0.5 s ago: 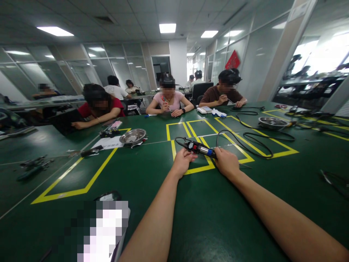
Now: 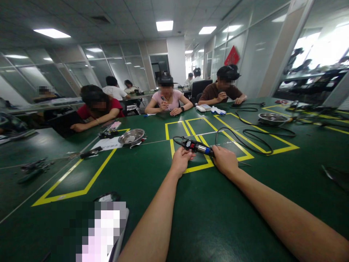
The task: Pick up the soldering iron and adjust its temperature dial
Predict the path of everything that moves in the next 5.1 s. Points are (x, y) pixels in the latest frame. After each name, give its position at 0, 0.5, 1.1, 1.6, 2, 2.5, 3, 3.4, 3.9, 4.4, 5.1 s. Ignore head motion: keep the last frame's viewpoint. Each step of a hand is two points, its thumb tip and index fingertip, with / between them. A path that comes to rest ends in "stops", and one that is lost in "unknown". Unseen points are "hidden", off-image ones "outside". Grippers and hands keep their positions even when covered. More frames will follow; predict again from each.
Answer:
black corded soldering iron with blue band: (203, 149) (202, 148) (202, 149) (200, 151) (216, 141) (271, 142) (261, 131) (217, 137) (205, 149) stops
left hand: (193, 152)/(191, 149) (192, 150)/(189, 147) (192, 150)/(189, 147) (186, 147)/(183, 146) (193, 152)/(188, 147) (191, 149)/(191, 149) (193, 151)/(191, 149) (190, 147)/(191, 152) (195, 151)/(189, 148) stops
right hand: (214, 155)/(214, 153) (212, 153)/(212, 151) (212, 154)/(213, 152) (208, 160)/(209, 155) (211, 149)/(215, 151) (265, 136)/(269, 137) (252, 132)/(255, 134) (220, 146)/(225, 142) (215, 154)/(215, 151) stops

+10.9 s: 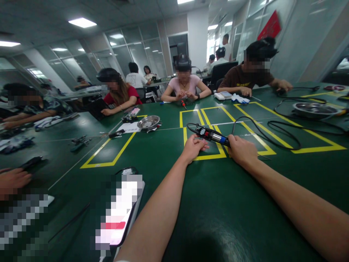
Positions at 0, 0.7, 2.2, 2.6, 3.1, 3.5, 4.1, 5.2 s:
black corded soldering iron with blue band: (219, 138) (219, 138) (219, 138) (219, 139) (218, 138) (218, 139) (216, 140) (285, 127)
right hand: (229, 144)/(231, 142) (229, 145)/(231, 142) (230, 146)/(230, 142) (229, 146)/(230, 143) (228, 146)/(230, 143) (228, 146)/(229, 143) (223, 148)/(226, 142) (273, 125)/(276, 130)

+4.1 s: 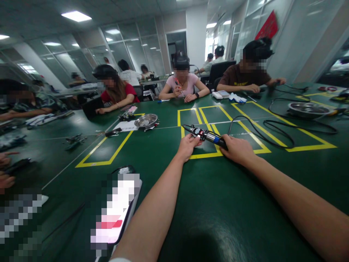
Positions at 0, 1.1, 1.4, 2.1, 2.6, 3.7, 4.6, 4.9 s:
black corded soldering iron with blue band: (213, 138) (280, 126) (291, 133) (245, 136) (216, 138) stops
right hand: (220, 147)/(223, 140) (269, 124)/(271, 128) (289, 125)/(290, 131) unknown

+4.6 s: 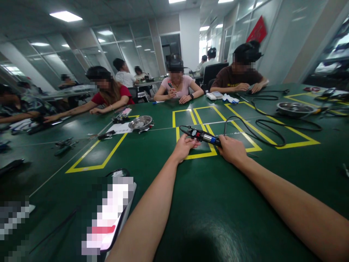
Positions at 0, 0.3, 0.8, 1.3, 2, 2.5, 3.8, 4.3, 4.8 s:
black corded soldering iron with blue band: (210, 139) (210, 139) (210, 140) (209, 141) (210, 140) (252, 123) (233, 116) (211, 140) (212, 140)
right hand: (218, 147)/(220, 143) (218, 147)/(220, 143) (218, 147)/(220, 143) (218, 148)/(219, 143) (220, 149)/(221, 144) (244, 124)/(246, 125) (231, 133)/(235, 132) (222, 145)/(221, 141) (222, 145)/(222, 142)

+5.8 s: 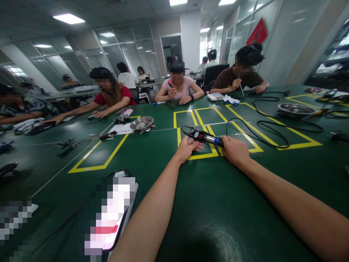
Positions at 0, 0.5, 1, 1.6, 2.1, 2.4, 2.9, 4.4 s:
right hand: (224, 146)/(223, 143) (223, 147)/(223, 143) (223, 147)/(223, 143) (223, 147)/(223, 143) (223, 147)/(223, 142) (223, 147)/(223, 142) (223, 147)/(223, 143) (217, 150)/(220, 145)

